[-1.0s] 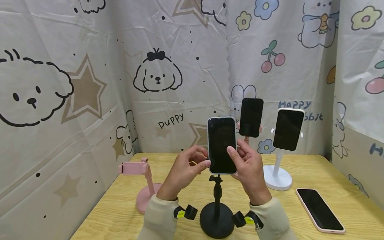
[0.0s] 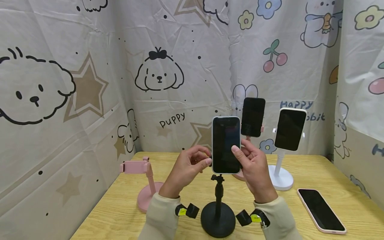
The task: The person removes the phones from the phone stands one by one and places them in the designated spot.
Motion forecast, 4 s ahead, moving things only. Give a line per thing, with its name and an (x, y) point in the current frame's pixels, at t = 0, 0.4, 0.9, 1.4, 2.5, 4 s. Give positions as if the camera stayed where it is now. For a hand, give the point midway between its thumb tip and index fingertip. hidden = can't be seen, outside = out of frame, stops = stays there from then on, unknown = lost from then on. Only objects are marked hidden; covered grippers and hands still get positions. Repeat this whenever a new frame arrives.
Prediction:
phone in pale blue case: (226, 145) (227, 145) (228, 146) (228, 145) (224, 148) (295, 156)
left hand: (207, 156) (207, 157) (207, 157) (206, 158) (210, 154) (220, 178)
right hand: (228, 141) (229, 143) (231, 146) (231, 146) (227, 148) (298, 151)

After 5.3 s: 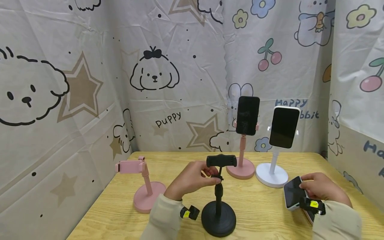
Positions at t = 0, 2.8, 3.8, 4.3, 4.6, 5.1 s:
phone in pale blue case: (297, 193) (284, 209) stops
black phone stand: (219, 193) (216, 190) (191, 175) (184, 173) (180, 173) (178, 173)
left hand: (215, 176) (212, 175) (186, 161) (179, 159) (176, 159) (173, 159)
right hand: (293, 178) (286, 187) (265, 176) (255, 179) stops

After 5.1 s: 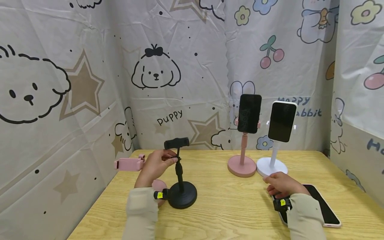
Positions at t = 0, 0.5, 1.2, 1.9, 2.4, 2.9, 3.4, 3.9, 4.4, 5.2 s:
left hand: (175, 157) (174, 157) (173, 148) (173, 131) (208, 135) (220, 129) (227, 126) (229, 123) stops
right hand: (259, 179) (261, 179) (263, 178) (262, 161) (260, 139) (254, 132) (250, 132) stops

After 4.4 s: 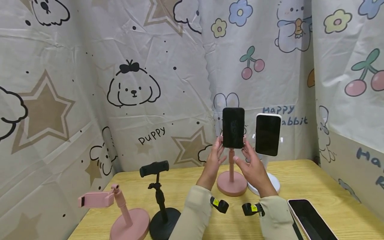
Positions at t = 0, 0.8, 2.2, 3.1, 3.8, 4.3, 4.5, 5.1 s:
tall pink phone stand: (232, 161) (230, 163) (220, 175) (216, 186) (216, 188) (215, 190) (216, 194) (215, 202)
black phone: (233, 128) (232, 129) (221, 139) (216, 148) (217, 152) (216, 153) (217, 154) (215, 159)
left hand: (215, 138) (213, 139) (198, 147) (200, 157) (200, 161) (199, 163) (199, 164) (199, 170)
right hand: (234, 145) (235, 147) (231, 150) (225, 157) (226, 161) (226, 161) (226, 163) (225, 171)

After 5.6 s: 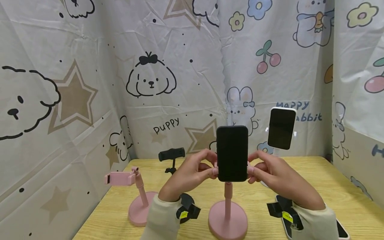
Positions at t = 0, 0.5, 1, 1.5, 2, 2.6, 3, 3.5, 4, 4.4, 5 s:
right hand: (240, 165) (241, 165) (237, 149) (231, 146) (231, 143) (236, 138) stops

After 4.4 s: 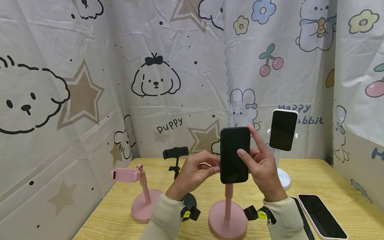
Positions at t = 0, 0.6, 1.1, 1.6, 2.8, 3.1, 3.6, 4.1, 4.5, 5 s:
black phone: (235, 155) (232, 157) (232, 158) (231, 159) (270, 149) (278, 147) (276, 152) (272, 158) (265, 162) (261, 169)
right hand: (239, 139) (238, 140) (238, 141) (237, 141) (275, 133) (284, 132) (279, 134) (269, 138) (262, 144) (256, 151)

